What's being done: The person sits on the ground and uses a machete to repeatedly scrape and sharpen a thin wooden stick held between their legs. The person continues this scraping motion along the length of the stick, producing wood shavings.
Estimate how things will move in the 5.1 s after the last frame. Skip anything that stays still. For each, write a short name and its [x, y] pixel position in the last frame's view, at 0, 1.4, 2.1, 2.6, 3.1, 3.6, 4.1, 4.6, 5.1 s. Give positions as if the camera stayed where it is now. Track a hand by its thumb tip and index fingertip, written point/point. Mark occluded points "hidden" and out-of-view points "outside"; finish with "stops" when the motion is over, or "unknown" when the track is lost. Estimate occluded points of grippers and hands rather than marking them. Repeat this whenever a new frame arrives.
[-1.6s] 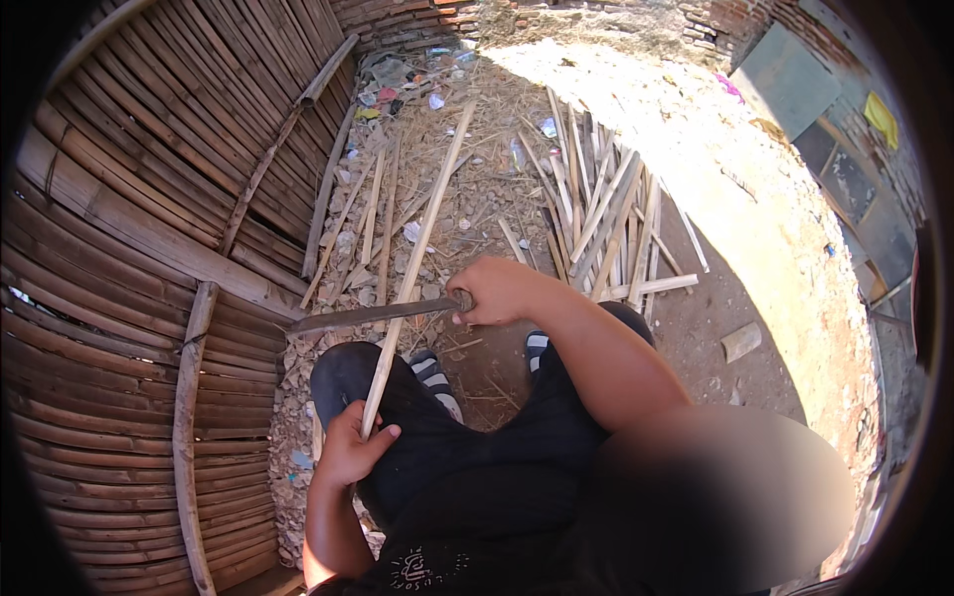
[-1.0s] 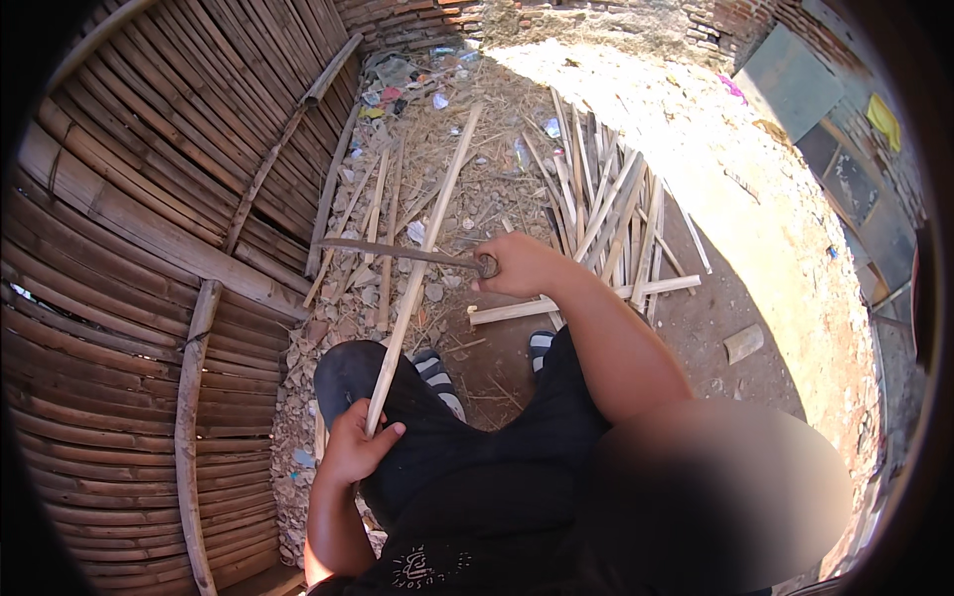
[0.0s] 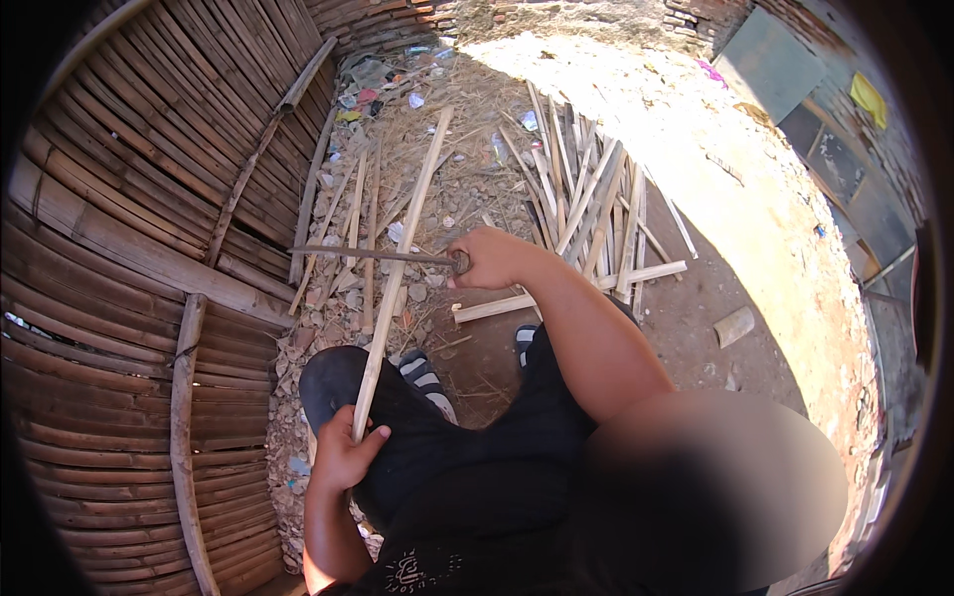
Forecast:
machete: [380, 255] [412, 203] [398, 232] [365, 364] [381, 283] [412, 202] [372, 312] [365, 337] [402, 222]
right hand: [451, 286]/[451, 257] [474, 260]/[481, 234] [466, 272]/[472, 246] [442, 345]/[434, 322] [459, 299]/[461, 275] [476, 254]/[483, 229] [454, 313]/[451, 290] [448, 335]/[439, 310] [467, 270]/[473, 244]

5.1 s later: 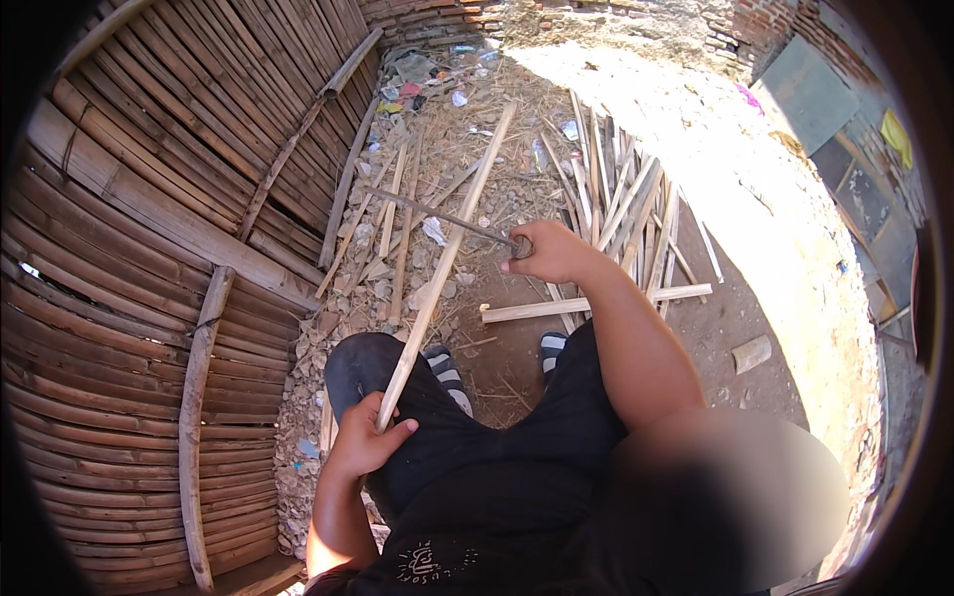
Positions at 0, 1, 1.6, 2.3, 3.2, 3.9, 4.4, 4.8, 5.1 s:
machete: [446, 218] [394, 350] [400, 317] [389, 329] [404, 320] [417, 266] [395, 344] [476, 179] [399, 324]
right hand: [506, 271]/[513, 246] [477, 348]/[471, 317] [479, 335]/[479, 304] [473, 340]/[469, 311] [484, 321]/[480, 292] [491, 289]/[496, 264] [476, 336]/[473, 311] [517, 243]/[534, 224] [480, 332]/[474, 304]

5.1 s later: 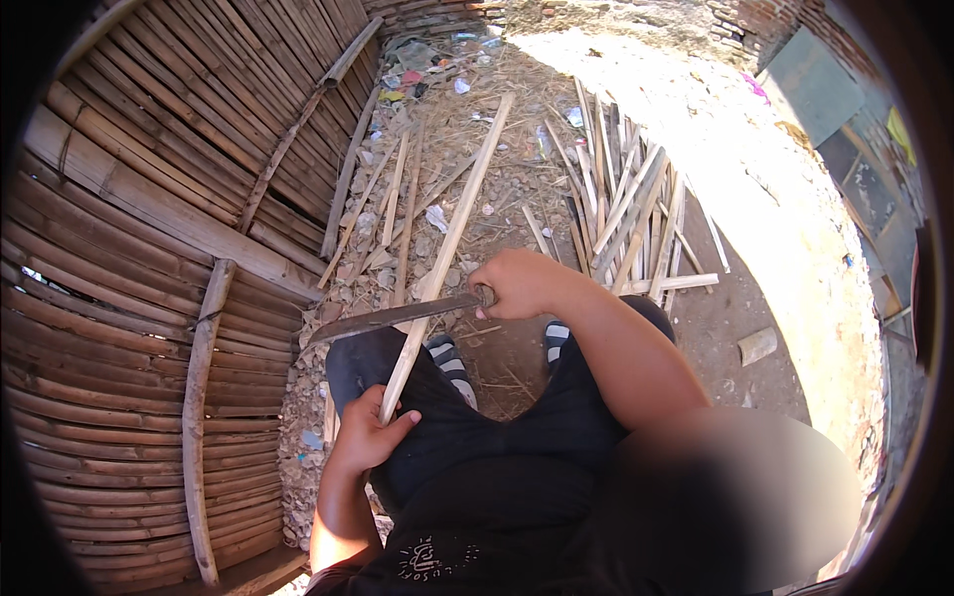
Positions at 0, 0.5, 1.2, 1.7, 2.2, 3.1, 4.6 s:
machete: [401, 314] [448, 196] [451, 199] [468, 179] [393, 338] [454, 200] [490, 171]
right hand: [484, 322]/[477, 293] [513, 253]/[518, 228] [510, 256]/[517, 227] [517, 239]/[529, 214] [474, 332]/[471, 306] [516, 249]/[523, 223] [525, 222]/[539, 204]

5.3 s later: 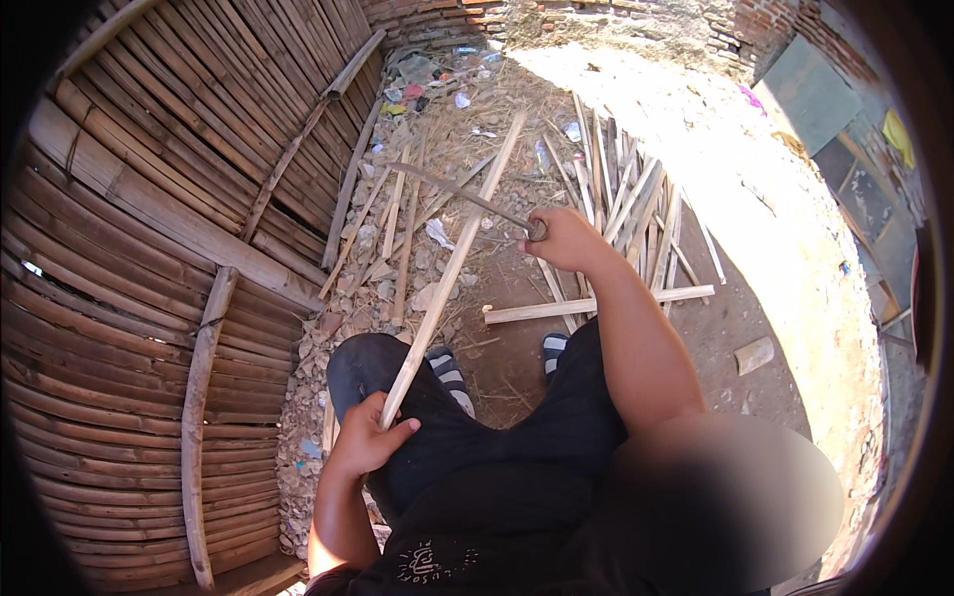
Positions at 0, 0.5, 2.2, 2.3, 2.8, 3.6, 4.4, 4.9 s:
machete: [464, 194] [395, 329] [482, 173] [454, 195] [432, 239] [476, 180] [459, 198] [460, 183]
long pale wooden stick: [453, 268] [442, 269] [451, 268] [445, 264] [446, 267] [451, 267] [448, 286] [409, 271]
left hand: [417, 425]/[397, 420] [414, 425]/[394, 421] [419, 423]/[398, 419] [417, 425]/[396, 419] [418, 424]/[397, 419] [417, 424]/[398, 421] [397, 453]/[375, 444] [385, 460]/[371, 458]
right hand: [521, 254]/[530, 230] [479, 327]/[476, 303] [524, 244]/[537, 221] [511, 256]/[522, 234] [504, 276]/[511, 256] [525, 243]/[535, 221] [521, 249]/[529, 231] [512, 242]/[524, 227]

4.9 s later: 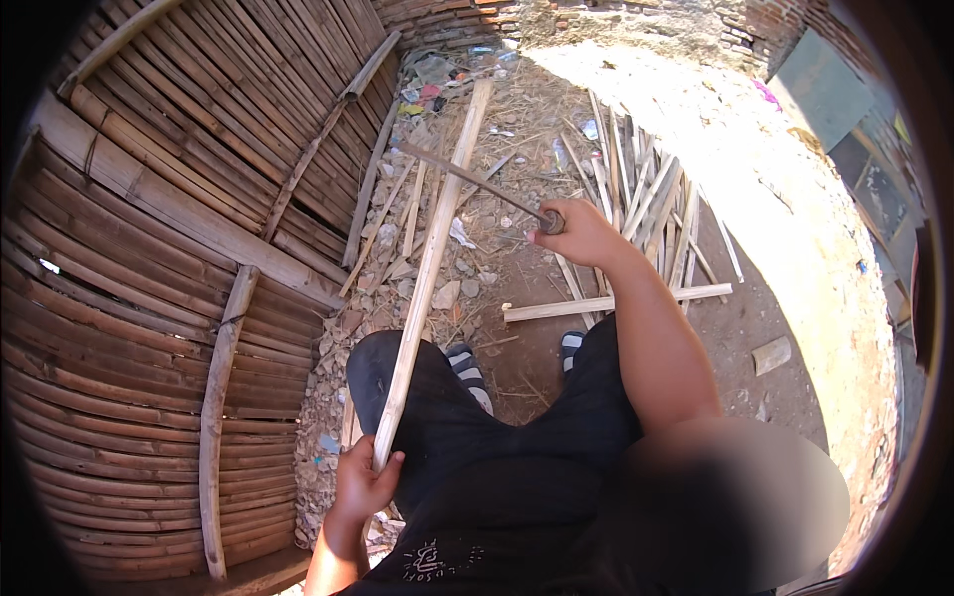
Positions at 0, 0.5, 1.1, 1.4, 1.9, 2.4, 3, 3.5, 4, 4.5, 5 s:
machete: [477, 182] [432, 265] [447, 254] [448, 257] [468, 221] [468, 209] [463, 213] [421, 326] [435, 260] [493, 177] [429, 286]
long pale wooden stick: [428, 268] [429, 261] [459, 260] [447, 260] [452, 255] [452, 258] [465, 259] [463, 261] [458, 257] [471, 256] [461, 259]
left hand: [401, 454]/[388, 452] [408, 438]/[388, 434] [415, 425]/[400, 413] [425, 425]/[412, 416] [435, 425]/[410, 417] [433, 418]/[409, 414] [433, 420]/[409, 415] [432, 421]/[408, 416] stops
right hand: [529, 240]/[541, 224] [507, 279]/[517, 255] [522, 274]/[528, 250] [524, 279]/[529, 257] [538, 260]/[545, 242] [530, 254]/[541, 237] [520, 254]/[532, 234] [496, 319]/[495, 294] [505, 288]/[513, 266] [536, 233]/[551, 216] [505, 294]/[504, 272]

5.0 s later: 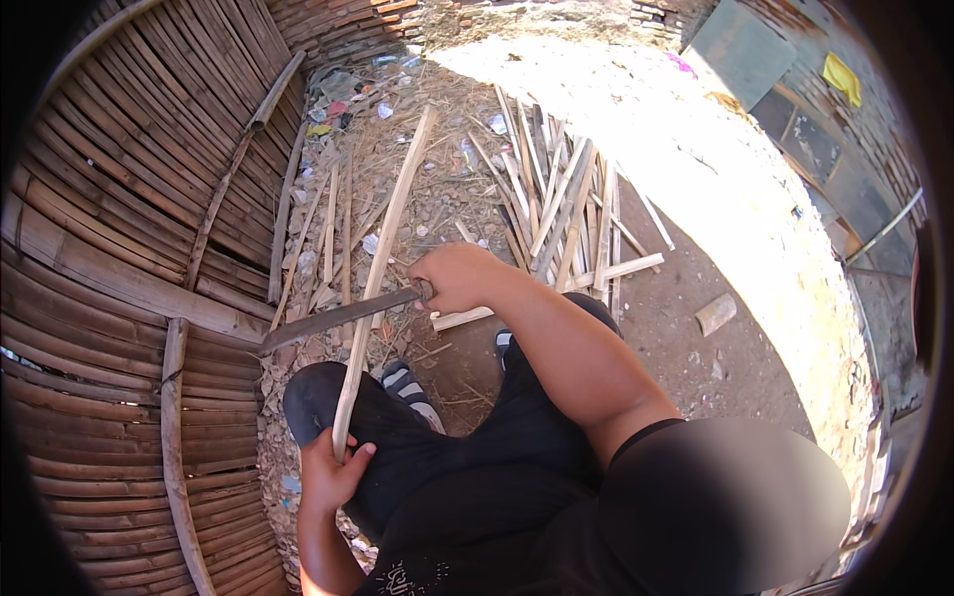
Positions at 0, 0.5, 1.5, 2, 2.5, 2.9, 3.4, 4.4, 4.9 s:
machete: [346, 313] [340, 358] [382, 196] [345, 337] [340, 300] [380, 200] [343, 327] [412, 187] [351, 287]
right hand: [423, 308]/[419, 285] [412, 341]/[409, 320] [441, 244]/[452, 226] [417, 325]/[413, 301] [415, 307]/[418, 283] [437, 245]/[450, 226] [413, 313]/[416, 288] [444, 236]/[459, 219] [424, 295]/[428, 269]

